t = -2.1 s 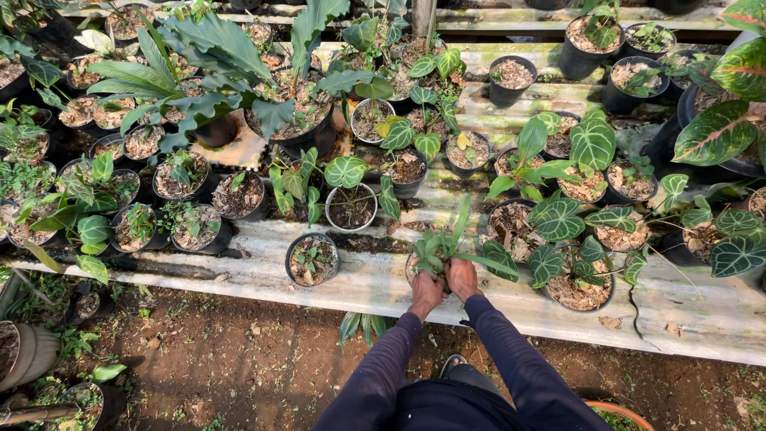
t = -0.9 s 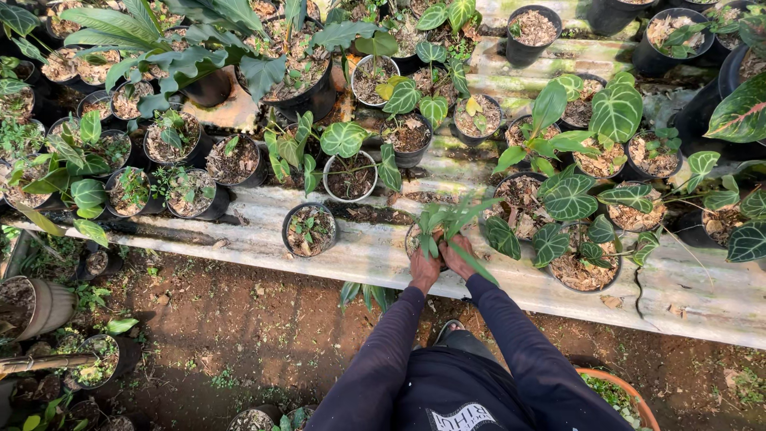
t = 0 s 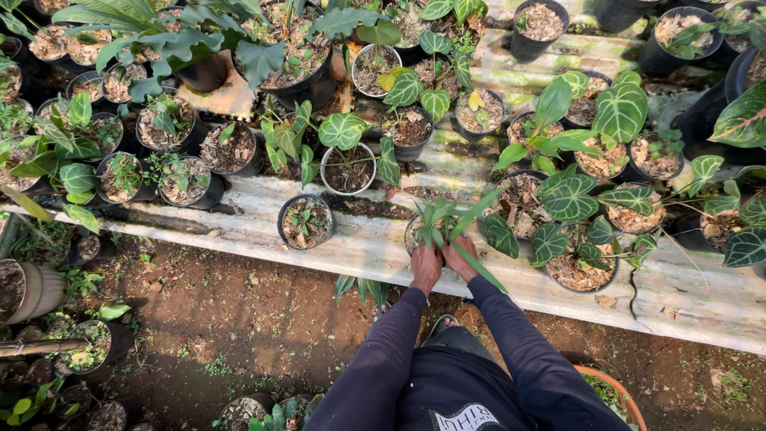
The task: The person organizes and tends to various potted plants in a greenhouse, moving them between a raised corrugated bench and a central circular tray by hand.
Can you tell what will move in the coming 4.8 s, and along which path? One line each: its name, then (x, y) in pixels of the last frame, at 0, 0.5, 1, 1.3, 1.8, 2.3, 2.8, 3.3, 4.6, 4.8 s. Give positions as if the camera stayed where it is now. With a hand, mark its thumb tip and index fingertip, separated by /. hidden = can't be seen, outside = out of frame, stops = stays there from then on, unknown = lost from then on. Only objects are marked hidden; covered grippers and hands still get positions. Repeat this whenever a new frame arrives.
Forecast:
long-leaved seedling with mossy root clump: (444, 237) (445, 244) (446, 246) (448, 248) (451, 247) (451, 226) (388, 213) (414, 224) (409, 233) (406, 237)
left hand: (437, 247)/(437, 239) (441, 247)/(436, 246) (444, 244)/(439, 243) (444, 244)/(441, 245) (434, 247)/(438, 242) (446, 247)/(445, 234) (400, 228)/(403, 228) (413, 233)/(417, 232) (410, 239)/(408, 244) (409, 248)/(406, 252)
right hand: (441, 241)/(446, 241) (442, 247)/(447, 247) (442, 246)/(446, 245) (444, 248)/(451, 244) (445, 250)/(453, 246) (447, 233)/(455, 231) (453, 250)/(456, 234) (449, 243)/(448, 237) (443, 262)/(442, 263) (449, 257)/(447, 252)

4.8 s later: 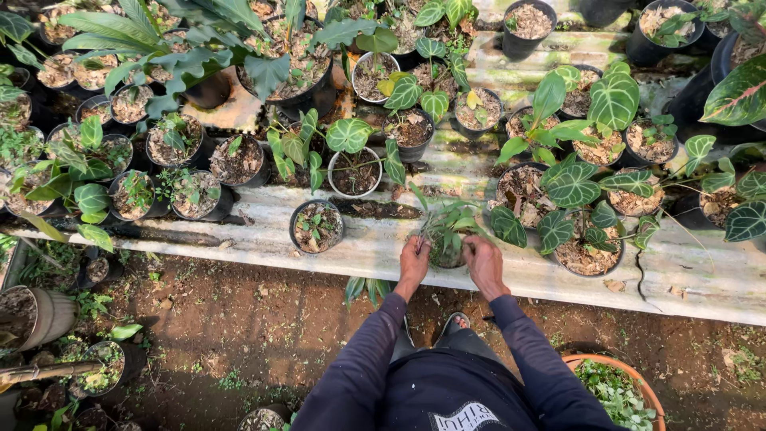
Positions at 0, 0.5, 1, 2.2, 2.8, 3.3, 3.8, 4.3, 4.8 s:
long-leaved seedling with mossy root clump: (425, 232) (425, 232) (431, 254) (407, 259) (407, 261) (409, 260) (403, 258) (401, 262) (398, 263)
left hand: (429, 242)/(425, 246) (427, 240)/(421, 227) (430, 262)/(426, 249) (399, 260)/(405, 261) (398, 263)/(404, 266) (401, 261)/(406, 264) (396, 262)/(390, 264) stops
right hand: (469, 248)/(466, 243) (473, 252)/(472, 245) (436, 272)/(432, 264) (456, 263)/(456, 261) (455, 272)/(456, 265) (434, 269)/(451, 252) (442, 265)/(453, 256) (454, 261)/(457, 256) (455, 257)/(458, 256)

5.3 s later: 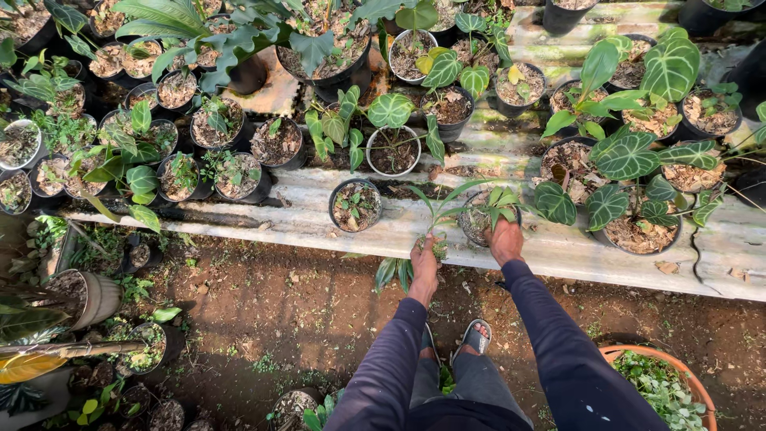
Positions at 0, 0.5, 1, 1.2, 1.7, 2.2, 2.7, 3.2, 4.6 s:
left hand: (429, 231)/(418, 241) (433, 236)/(422, 241) (439, 235)/(430, 238) (436, 238)/(433, 240) (431, 240)/(430, 243) (434, 242)/(439, 244) (431, 244)/(436, 248) (432, 243)/(433, 244) (429, 242)/(425, 244)
right hand: (486, 229)/(495, 224) (477, 227)/(485, 216) (509, 216)/(511, 212) (498, 226)/(499, 226) (487, 221)/(491, 226) (487, 254)/(480, 237) (499, 228)/(491, 222) (485, 228)/(491, 226) (495, 236)/(503, 224)

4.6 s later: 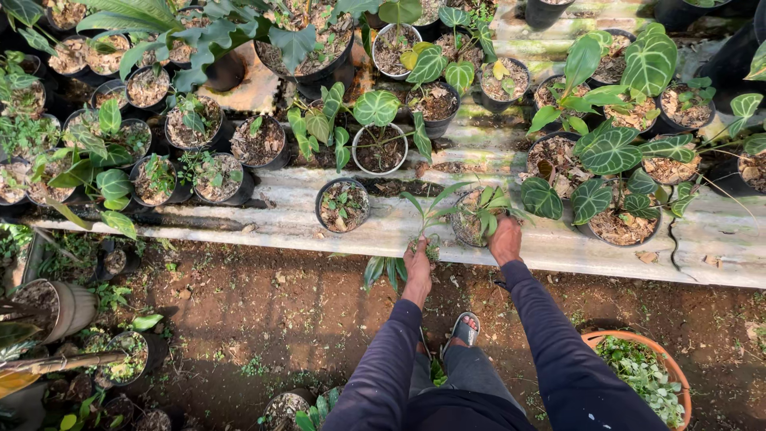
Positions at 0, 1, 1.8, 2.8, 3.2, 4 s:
long-leaved seedling with mossy root clump: (426, 233) (428, 235) (504, 200) (757, 405) outside hidden
left hand: (422, 238)/(417, 240) (423, 239)/(418, 242) (495, 192)/(488, 189) outside/(752, 391) outside/(758, 420) outside
right hand: (487, 232)/(495, 220) (498, 220)/(498, 211) (541, 208)/(542, 202) (753, 420)/(756, 415) outside outside

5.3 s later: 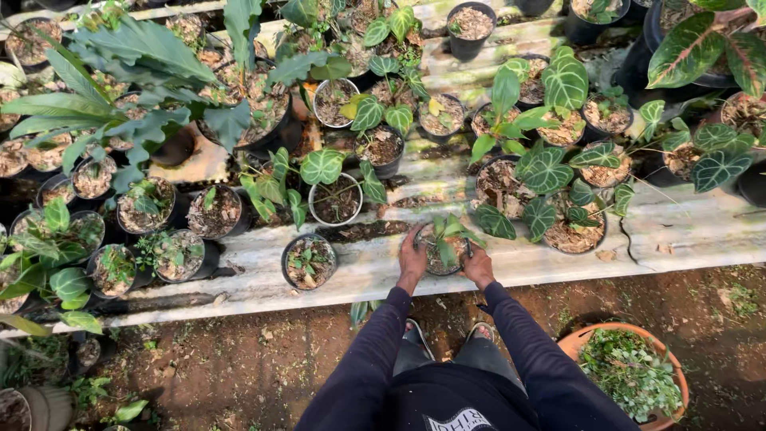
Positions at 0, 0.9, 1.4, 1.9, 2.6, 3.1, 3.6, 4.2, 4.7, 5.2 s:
left hand: (423, 243)/(418, 226) (421, 242)/(424, 230) (415, 252)/(423, 233) (420, 275)/(410, 256) (434, 277)/(429, 270) (426, 274)/(426, 274) (440, 266)/(437, 252) (431, 273)/(430, 253) (420, 260)/(423, 245) (426, 267)/(425, 269)
right hand: (459, 252)/(463, 238) (456, 240)/(455, 236) (450, 253)/(450, 238) (452, 269)/(454, 252) (446, 284)/(443, 271) (447, 284)/(448, 280) (454, 253)/(448, 245) (447, 269)/(447, 260) (435, 276)/(429, 259) (435, 273)/(433, 264)

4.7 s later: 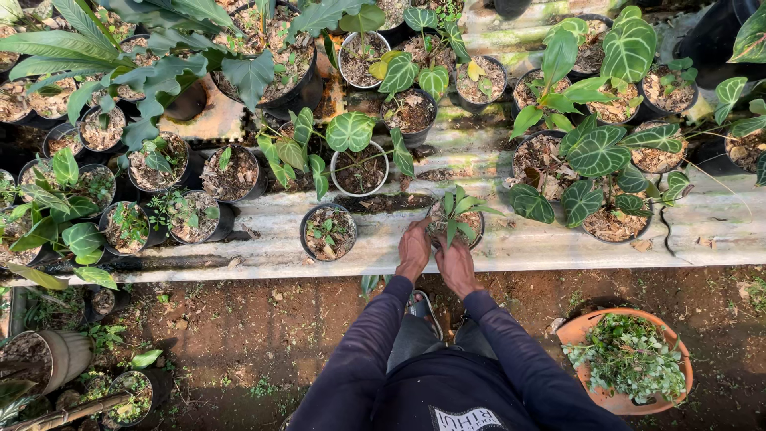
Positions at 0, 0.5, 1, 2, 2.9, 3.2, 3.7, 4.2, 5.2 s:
small black pot with narrow-leaved plant: (455, 223) (455, 223) (452, 223) (388, 230) (400, 219) (400, 219) (400, 219) (400, 219) hidden
left hand: (425, 234)/(430, 218) (432, 240)/(430, 242) (418, 233)/(425, 223) (367, 254)/(351, 236) (647, 29)/outside (611, 21)/(586, 11) (527, 41)/(523, 44) (483, 4)/(474, 0) outside
right hand: (440, 253)/(435, 234) (440, 247)/(439, 238) (455, 252)/(451, 242) (405, 242)/(410, 228) (637, 18)/(600, 15) outside (552, 12)/(537, 17) outside outside

